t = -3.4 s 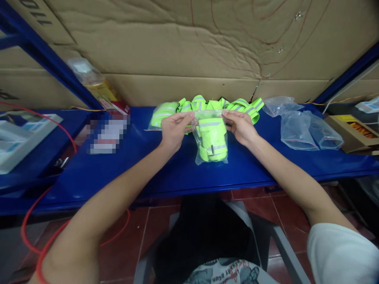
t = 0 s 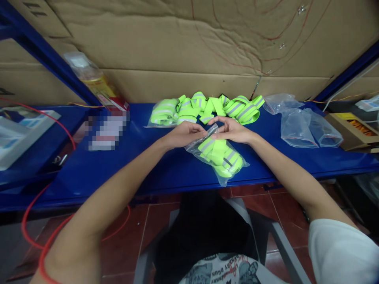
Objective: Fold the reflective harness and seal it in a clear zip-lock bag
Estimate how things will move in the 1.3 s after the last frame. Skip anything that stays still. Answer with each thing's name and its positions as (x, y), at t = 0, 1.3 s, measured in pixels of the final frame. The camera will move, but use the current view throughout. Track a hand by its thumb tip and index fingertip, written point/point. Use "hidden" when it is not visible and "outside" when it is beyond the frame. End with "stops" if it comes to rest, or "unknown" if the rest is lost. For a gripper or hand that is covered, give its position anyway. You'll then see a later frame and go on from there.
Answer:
left hand: (210, 136)/(207, 139) (211, 130)/(197, 138)

